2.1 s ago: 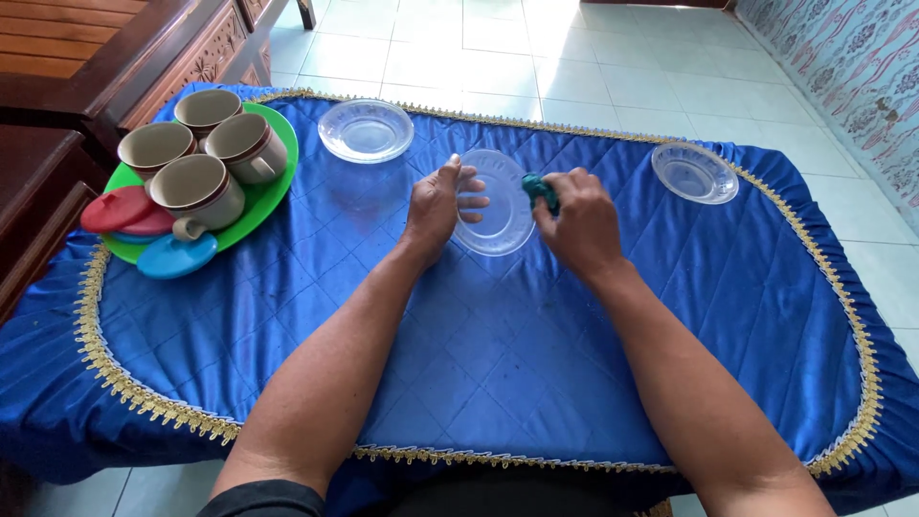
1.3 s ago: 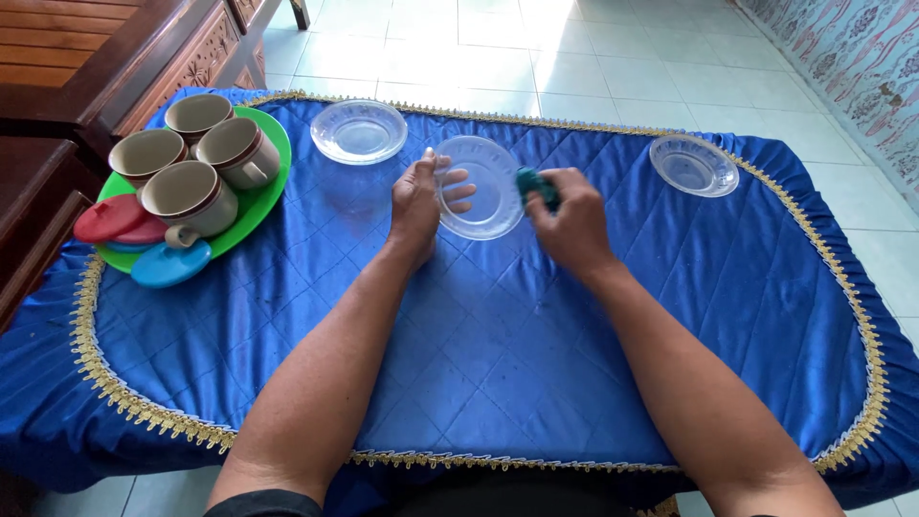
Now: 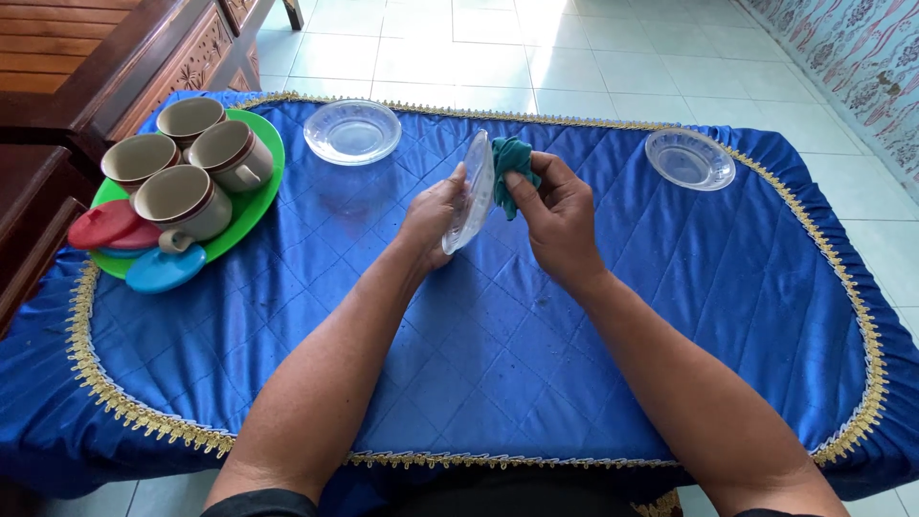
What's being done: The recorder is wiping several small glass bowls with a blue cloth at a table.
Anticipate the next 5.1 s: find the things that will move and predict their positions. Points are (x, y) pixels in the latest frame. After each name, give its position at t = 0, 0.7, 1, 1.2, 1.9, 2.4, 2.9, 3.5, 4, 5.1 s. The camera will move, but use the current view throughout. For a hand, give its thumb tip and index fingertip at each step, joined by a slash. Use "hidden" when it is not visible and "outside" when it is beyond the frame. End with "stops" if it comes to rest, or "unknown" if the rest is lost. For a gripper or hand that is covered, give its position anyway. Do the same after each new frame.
teal-blue cloth: (510, 169) (512, 178) (508, 182) (504, 182) (514, 168) (499, 185) (475, 193) (469, 212) (506, 184) (540, 192)
small clear glass bowl: (470, 192) (462, 203) (454, 203) (448, 202) (460, 208) (443, 199) (443, 200) (433, 193) (451, 195) (477, 194)
left hand: (458, 165)/(477, 185) (485, 184)/(498, 221) (477, 183)/(496, 224) (475, 173)/(497, 222) (488, 190)/(506, 230) (470, 171)/(516, 206) (484, 197)/(503, 207) (454, 165)/(500, 203) (468, 183)/(496, 197) (434, 175)/(436, 175)
right hand: (512, 176)/(506, 162) (516, 179)/(504, 182) (510, 185)/(500, 188) (507, 184)/(499, 184) (512, 175)/(509, 166) (497, 192)/(505, 178) (475, 207)/(474, 176) (469, 223)/(467, 197) (504, 187)/(511, 176) (519, 189)/(518, 193)

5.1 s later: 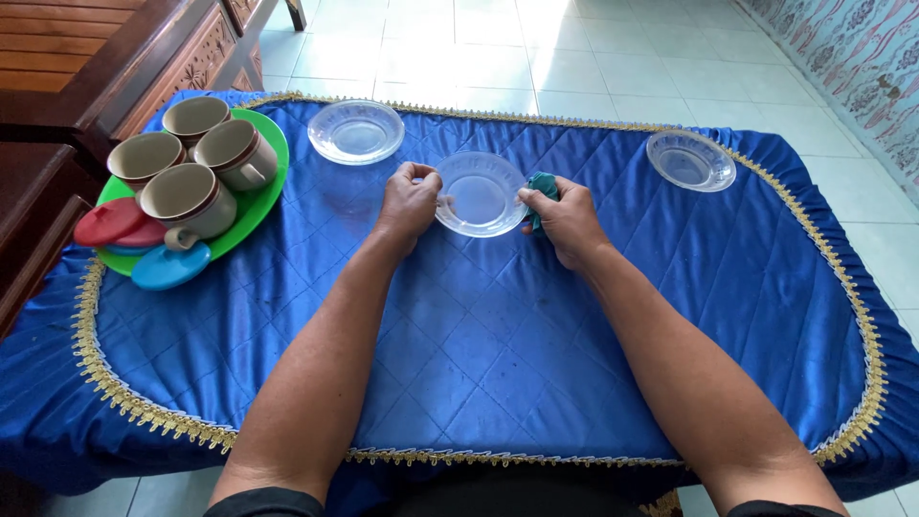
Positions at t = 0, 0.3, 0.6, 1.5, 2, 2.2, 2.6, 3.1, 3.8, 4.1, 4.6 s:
teal-blue cloth: (541, 192) (529, 178) (518, 169) (511, 161) (516, 129) (436, 134) (397, 124) (396, 137) (410, 191) (478, 146) (504, 149)
small clear glass bowl: (480, 194) (466, 181) (457, 172) (457, 159) (457, 148) (457, 148) (457, 148) (457, 148) (457, 148) (457, 148) (455, 156)
small clear glass bowl: (356, 131) (356, 131) (356, 131) (356, 131) (356, 131) (356, 131) (354, 138) (361, 147) (376, 210) (361, 222) (361, 222)
small clear glass bowl: (356, 135) (356, 135) (356, 135) (356, 135) (356, 135) (356, 135) (354, 142) (361, 151) (376, 214) (361, 226) (361, 226)
left hand: (437, 175)/(438, 175) (431, 178)/(417, 157) (425, 176)/(406, 158) (425, 171)/(413, 159) (384, 148)/(356, 153) (372, 143)/(346, 133) (345, 140)/(320, 127) (355, 155)/(325, 142) (367, 207)/(339, 208) (381, 182)/(357, 184) (422, 169)/(416, 162)
right hand: (521, 189)/(520, 193) (509, 178)/(510, 180) (498, 172)/(502, 171) (497, 165)/(496, 162) (500, 133)/(508, 129) (420, 142)/(427, 140) (395, 133)/(399, 125) (396, 149)/(400, 140) (414, 203)/(414, 184) (471, 154)/(479, 137) (494, 151)/(500, 164)

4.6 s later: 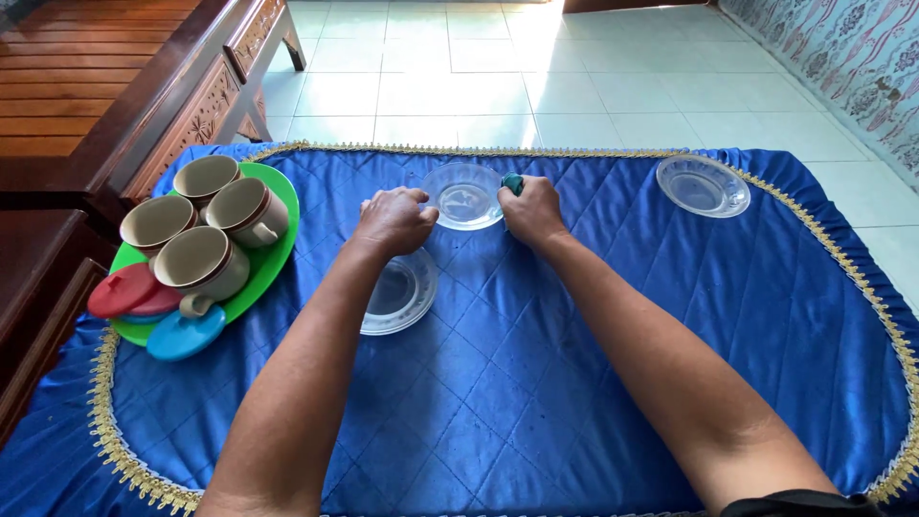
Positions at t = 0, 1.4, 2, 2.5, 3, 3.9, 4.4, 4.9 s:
teal-blue cloth: (511, 184) (664, 188) (664, 182) (656, 189) (528, 241) (449, 267) (481, 256) (472, 259)
small clear glass bowl: (464, 197) (444, 225) stops
small clear glass bowl: (389, 287) (389, 287) (389, 287) (389, 287) (389, 287) (393, 303) (427, 301) (424, 298)
small clear glass bowl: (389, 292) (389, 292) (389, 292) (389, 292) (389, 292) (392, 302) (426, 298) (420, 293)
small clear glass bowl: (704, 185) (704, 185) (609, 178) (600, 187) (711, 217) stops
left hand: (431, 211)/(424, 203) (516, 259)/(494, 240) (590, 227)/(576, 186) (584, 248)/(570, 199) (458, 218)/(432, 206) (362, 279)/(328, 270) (396, 288)/(364, 277) (391, 284)/(358, 271)
right hand: (502, 187)/(509, 199) (653, 189)/(664, 189) (647, 186)/(657, 195) (641, 197)/(646, 207) (505, 249)/(507, 243) (428, 279)/(445, 281) (464, 268)/(473, 273) (457, 266)/(474, 259)

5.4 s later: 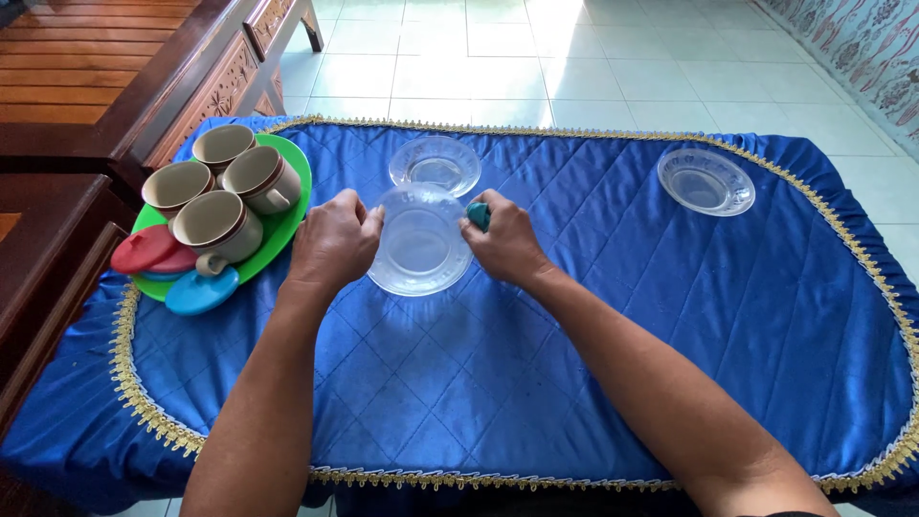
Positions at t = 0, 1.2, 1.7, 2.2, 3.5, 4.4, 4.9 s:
teal-blue cloth: (478, 215) (545, 211) (514, 209) (533, 211) (514, 218) (523, 225) (553, 204)
small clear glass bowl: (419, 236) (546, 230) (529, 225) (526, 218) (547, 221) (540, 228) (539, 231)
left hand: (383, 214)/(362, 228) (507, 186)/(550, 205) (487, 185)/(531, 200) (479, 182)/(523, 187) (500, 184)/(545, 189) (494, 182)/(537, 191) (503, 186)/(537, 192)
right hand: (460, 220)/(474, 210) (557, 225)/(555, 201) (525, 224)/(518, 200) (541, 225)/(540, 205) (511, 230)/(510, 205) (516, 239)/(521, 220) (557, 217)/(559, 205)

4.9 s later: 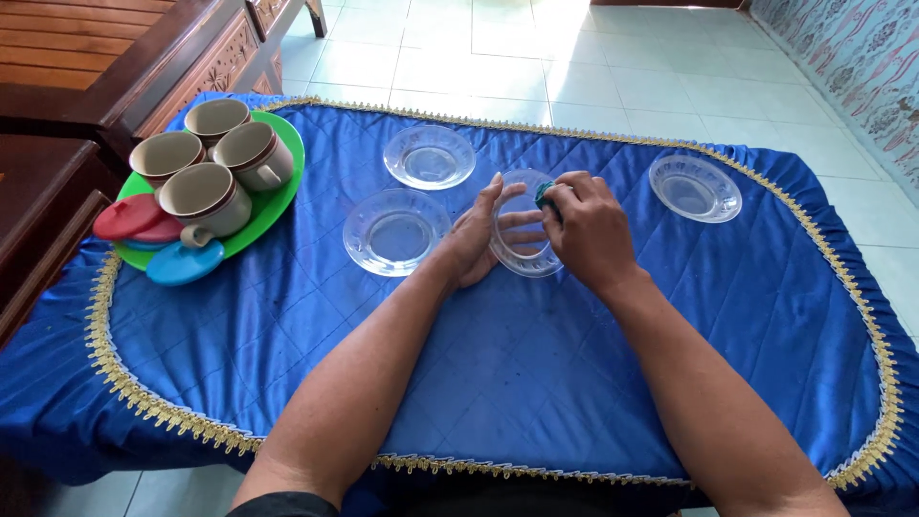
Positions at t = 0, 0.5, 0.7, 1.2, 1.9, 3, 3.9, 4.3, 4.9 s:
teal-blue cloth: (544, 197) (509, 234) (534, 210) (529, 235) (527, 210) (528, 209) (544, 205) (515, 229) (544, 210)
left hand: (495, 176)/(529, 186) (490, 176)/(524, 190) (498, 177)/(531, 194) (490, 174)/(517, 185) (499, 177)/(543, 196) (504, 180)/(550, 201) (497, 175)/(543, 193) stops
right hand: (547, 210)/(550, 198) (503, 244)/(503, 224) (533, 217)/(534, 197) (523, 246)/(528, 227) (539, 223)/(534, 201) (522, 224)/(532, 196) (542, 220)/(547, 195) (515, 244)/(516, 219) (544, 224)/(549, 202)

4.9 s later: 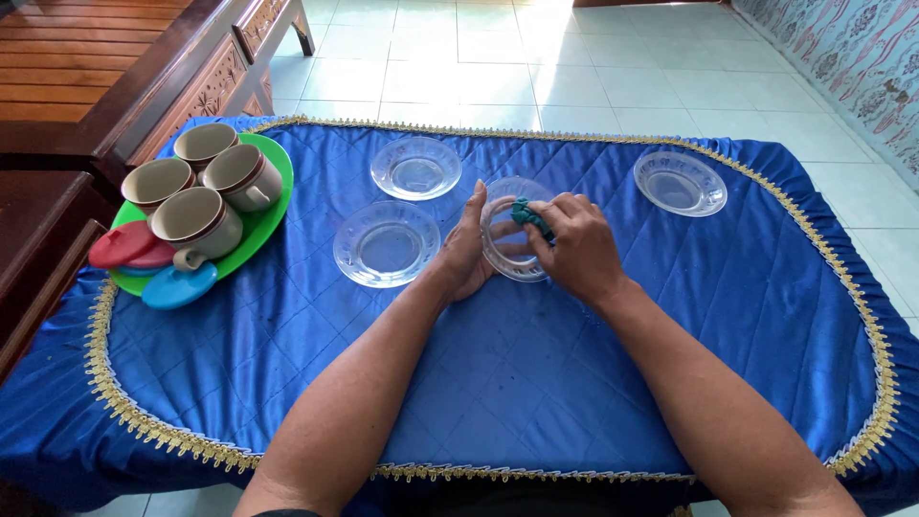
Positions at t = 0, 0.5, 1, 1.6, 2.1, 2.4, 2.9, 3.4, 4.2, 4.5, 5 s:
teal-blue cloth: (528, 215) (512, 239) (539, 212) (500, 237) (534, 211) (501, 224) (529, 198) (492, 239) (502, 204) (490, 214) (508, 197)
small clear glass bowl: (518, 228) (518, 226) (520, 230) (524, 230) (522, 235) (524, 235) (523, 232) (514, 218) (492, 193) (484, 188) (513, 217)
left hand: (476, 185)/(521, 200) (475, 184)/(516, 200) (476, 184)/(519, 200) (477, 186)/(523, 202) (485, 189)/(527, 202) (485, 193)/(524, 203) (483, 189)/(521, 200) (472, 185)/(513, 191) (448, 166)/(482, 160) (437, 161)/(466, 153) (472, 176)/(513, 182)
right hand: (529, 229)/(532, 207) (509, 249)/(508, 224) (539, 224)/(542, 202) (500, 250)/(499, 226) (535, 222)/(537, 196) (500, 241)/(502, 213) (534, 209)/(534, 191) (487, 251)/(485, 225) (506, 221)/(508, 199) (500, 225)/(498, 205) (513, 212)/(516, 190)

